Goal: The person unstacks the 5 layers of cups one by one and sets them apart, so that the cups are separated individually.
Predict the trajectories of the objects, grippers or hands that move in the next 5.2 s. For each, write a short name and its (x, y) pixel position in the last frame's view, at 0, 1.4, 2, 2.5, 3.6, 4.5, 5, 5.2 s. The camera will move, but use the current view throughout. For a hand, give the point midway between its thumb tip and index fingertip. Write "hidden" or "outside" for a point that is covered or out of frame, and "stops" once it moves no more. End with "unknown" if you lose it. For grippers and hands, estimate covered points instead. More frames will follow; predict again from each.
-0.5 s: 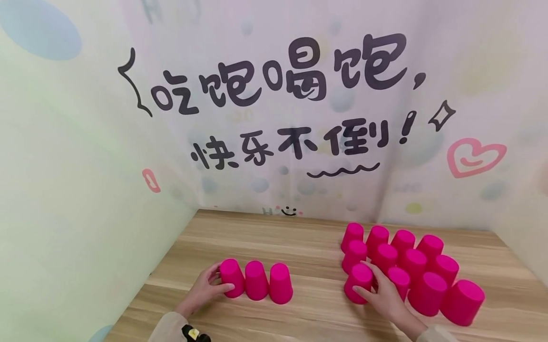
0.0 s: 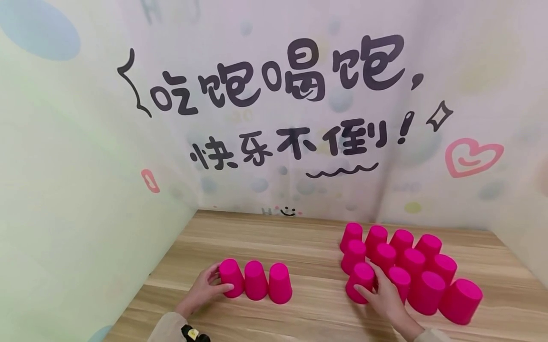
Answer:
pink plastic cup: (280, 284) (280, 284) (280, 282) (297, 245) (325, 237) (328, 233) stops
right hand: (359, 272) (282, 265) (277, 272) (296, 238) (324, 231) (329, 230) stops

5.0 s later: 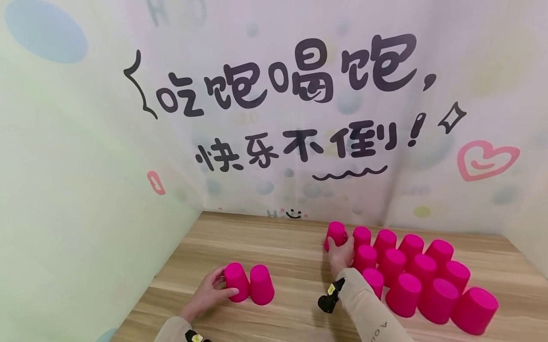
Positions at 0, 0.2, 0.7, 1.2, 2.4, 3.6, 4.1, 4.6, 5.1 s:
pink plastic cup: (261, 284) (261, 284) (261, 284) (261, 284) (261, 284) (263, 284) (294, 264) (327, 258) (334, 260)
right hand: (337, 235) (337, 235) (335, 231) (336, 227) (298, 222) (259, 273) (290, 251) (323, 243) (334, 248)

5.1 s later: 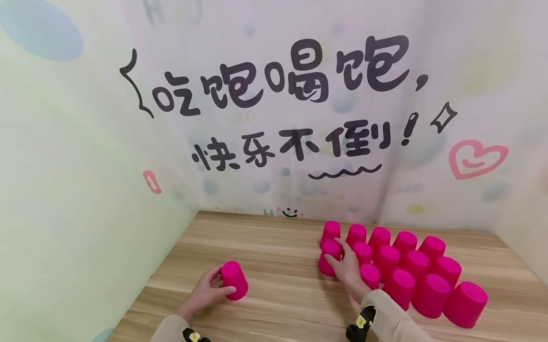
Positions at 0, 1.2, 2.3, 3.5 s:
pink plastic cup: (235, 280) (235, 280) (243, 278) (333, 282)
left hand: (233, 276) (233, 276) (241, 274) (336, 277)

